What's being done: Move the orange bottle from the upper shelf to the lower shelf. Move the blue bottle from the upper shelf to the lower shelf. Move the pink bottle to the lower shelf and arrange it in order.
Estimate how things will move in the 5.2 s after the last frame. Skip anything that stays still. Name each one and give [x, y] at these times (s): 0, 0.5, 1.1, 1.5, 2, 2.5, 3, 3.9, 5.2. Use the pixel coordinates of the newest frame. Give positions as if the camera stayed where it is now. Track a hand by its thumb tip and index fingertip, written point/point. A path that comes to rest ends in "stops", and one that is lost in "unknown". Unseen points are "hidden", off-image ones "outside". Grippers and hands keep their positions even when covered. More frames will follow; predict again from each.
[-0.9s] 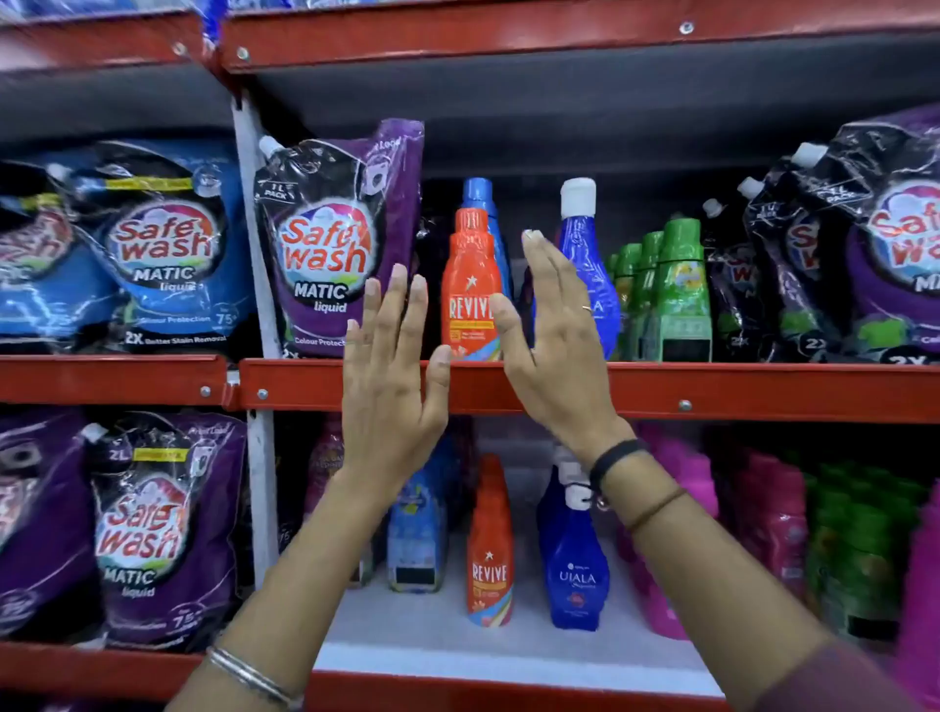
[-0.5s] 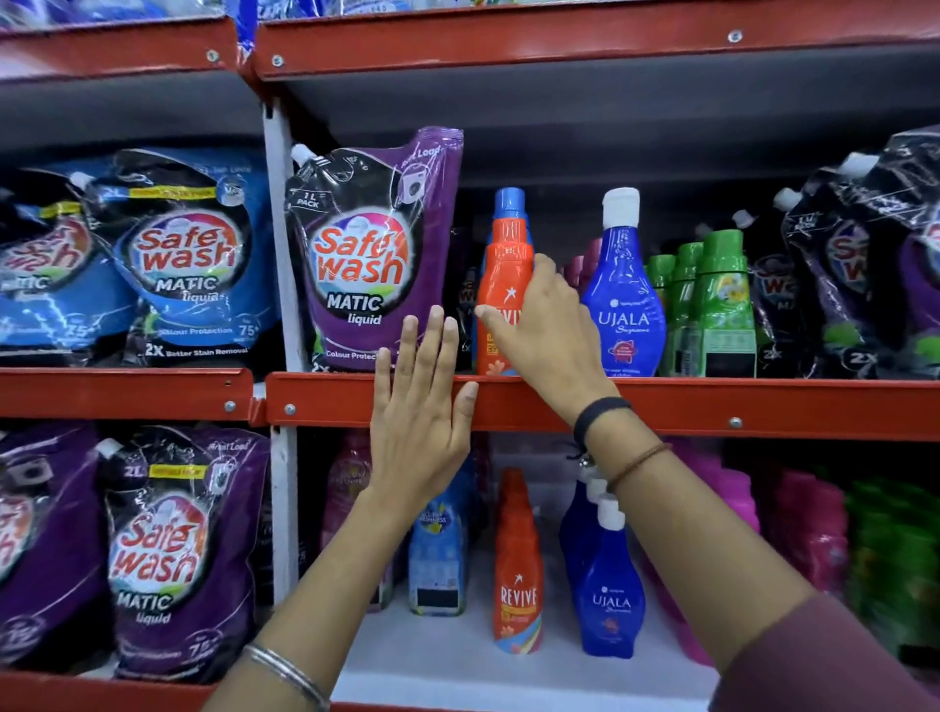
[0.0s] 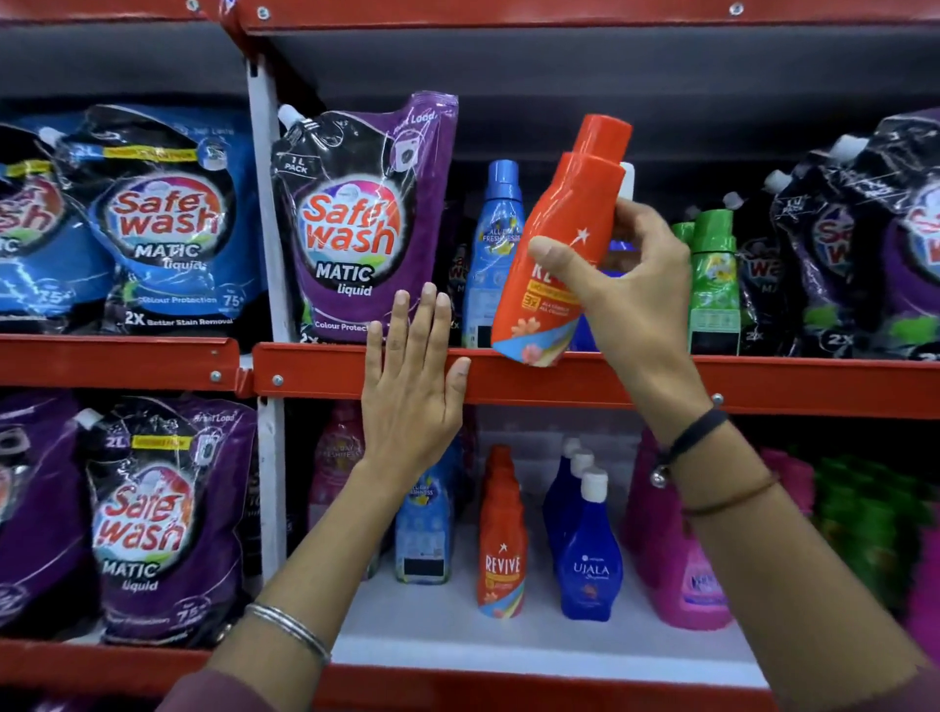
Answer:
orange Revive bottle: [560, 247] [533, 513] [509, 583] stops
blue Ujala bottle with white cap: [611, 264] [611, 264] [611, 264] [611, 264] [611, 264] [621, 261] [691, 331] [611, 580] [617, 583]
pink Vanish bottle: [927, 587] [927, 587] [927, 587] [927, 587] [927, 587] [927, 587] [927, 587] [927, 587] outside
left hand: [458, 353]/[436, 294] [473, 369]/[450, 310] [471, 369]/[453, 311] [471, 370]/[453, 312] [551, 371]/[526, 311] [563, 370]/[536, 311] [564, 373]/[537, 314] [560, 369]/[533, 312] [645, 366]/[620, 303]
right hand: [532, 234]/[584, 202] [519, 514]/[553, 453] [489, 592]/[523, 538] [498, 581]/[530, 531] [661, 321]/[680, 304] [604, 277]/[631, 252] [681, 350]/[698, 314] [605, 601]/[614, 553] [920, 587]/outside

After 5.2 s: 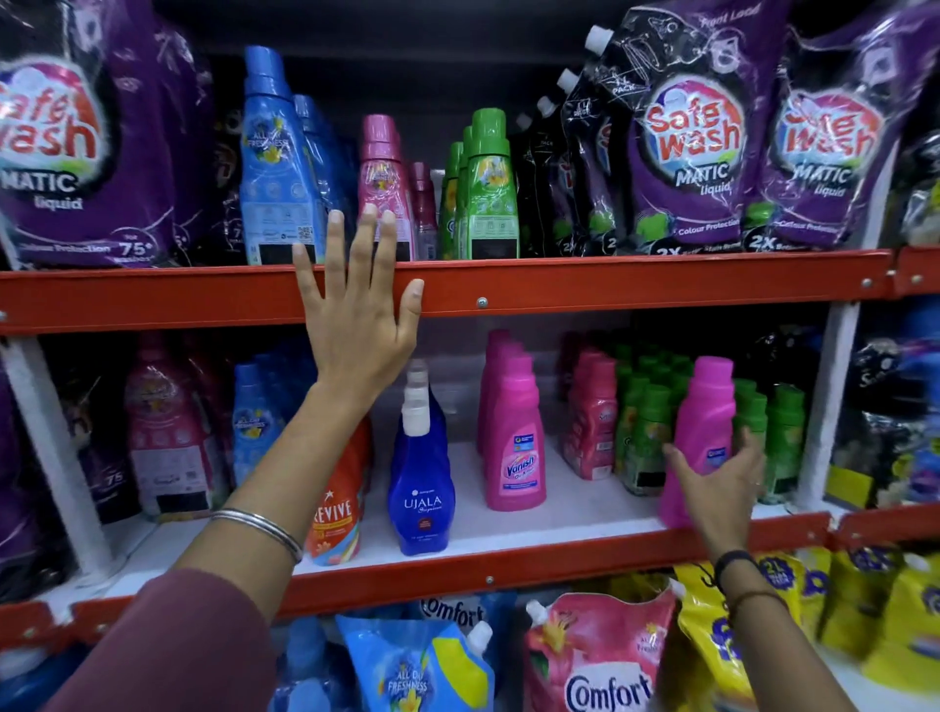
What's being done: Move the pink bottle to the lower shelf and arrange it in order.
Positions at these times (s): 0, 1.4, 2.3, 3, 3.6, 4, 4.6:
pink Vanish bottle: [699, 440] [521, 450] stops
left hand: [414, 275]/[382, 212] [414, 276]/[383, 216] [526, 476]/[493, 435] [509, 470]/[516, 443] [450, 487]/[450, 448] [379, 484]/[401, 456] [340, 498]/[367, 454]
right hand: [668, 449]/[737, 434] [487, 476]/[558, 459] [600, 464]/[564, 456] [607, 466]/[554, 461] [545, 500]/[522, 476] [464, 467]/[430, 480] [460, 488]/[448, 470]

